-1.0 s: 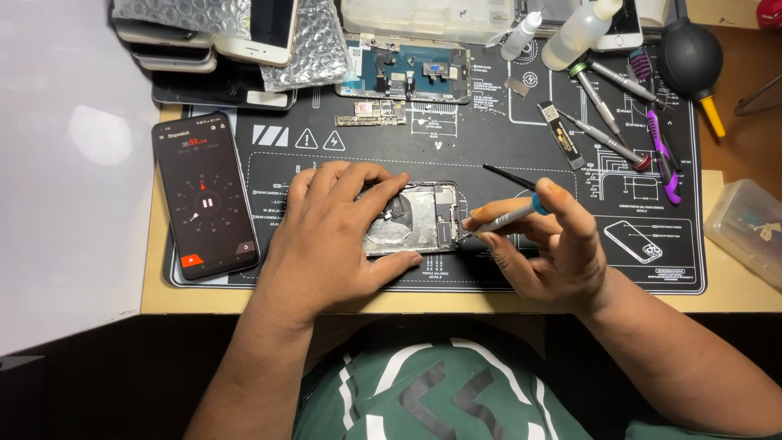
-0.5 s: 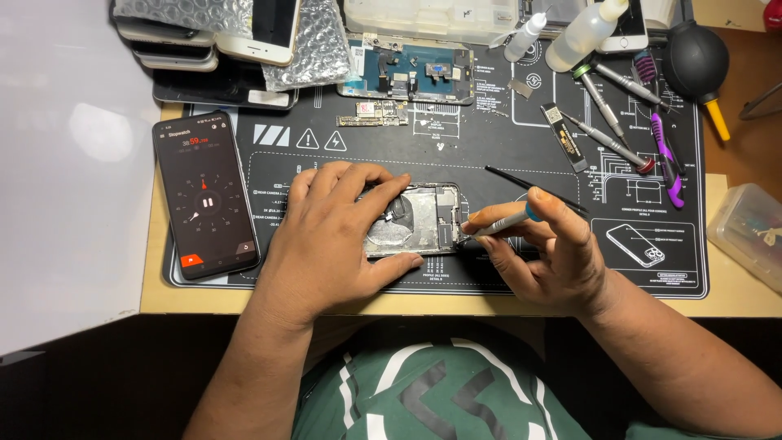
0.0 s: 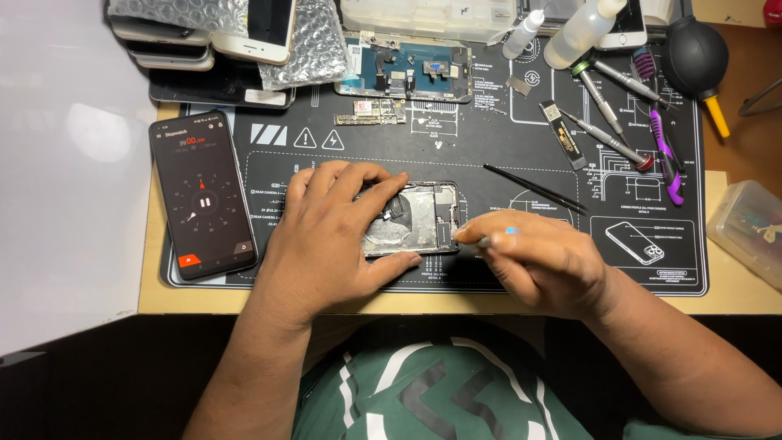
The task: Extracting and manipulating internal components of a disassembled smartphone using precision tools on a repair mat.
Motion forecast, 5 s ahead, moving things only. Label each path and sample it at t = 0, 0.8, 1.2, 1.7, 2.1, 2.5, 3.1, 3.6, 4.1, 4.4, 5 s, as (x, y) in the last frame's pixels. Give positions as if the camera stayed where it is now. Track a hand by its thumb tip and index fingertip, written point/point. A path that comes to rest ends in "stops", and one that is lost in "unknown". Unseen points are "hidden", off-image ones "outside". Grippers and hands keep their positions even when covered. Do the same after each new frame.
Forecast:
silver screwdriver with blue cap: (489, 240) (492, 236) (495, 238) (534, 189) (501, 61) (479, 60) (539, 120) (556, 152) stops
black tweezers: (535, 188) (535, 188) (535, 188) (535, 188) (535, 188) (535, 188) (535, 188) (529, 191) (514, 269) (488, 274) (492, 269)
right hand: (488, 252)/(499, 243) (495, 254)/(518, 225) (483, 245)/(521, 227) (507, 206)/(571, 169) (472, 118)/(466, 81) (464, 129)/(452, 65) (555, 155)/(524, 138) (542, 193)/(549, 188) (514, 292)/(523, 275) (495, 291)/(492, 283) (484, 291)/(485, 275)

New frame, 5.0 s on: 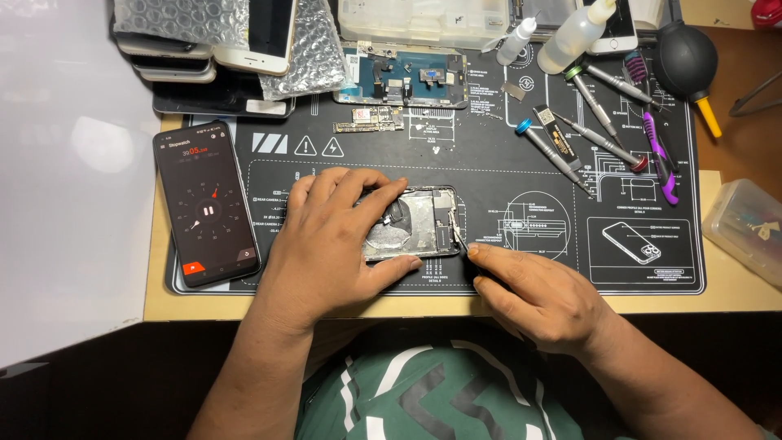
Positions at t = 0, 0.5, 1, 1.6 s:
black tweezers: (489, 271) (504, 254) (544, 161) (531, 139)
thin silver metal bracket: (456, 226) (468, 202) (443, 142) (435, 147)
right hand: (483, 293)/(484, 277) (501, 274)/(500, 263) (510, 168)/(504, 157) (502, 150)/(500, 143)

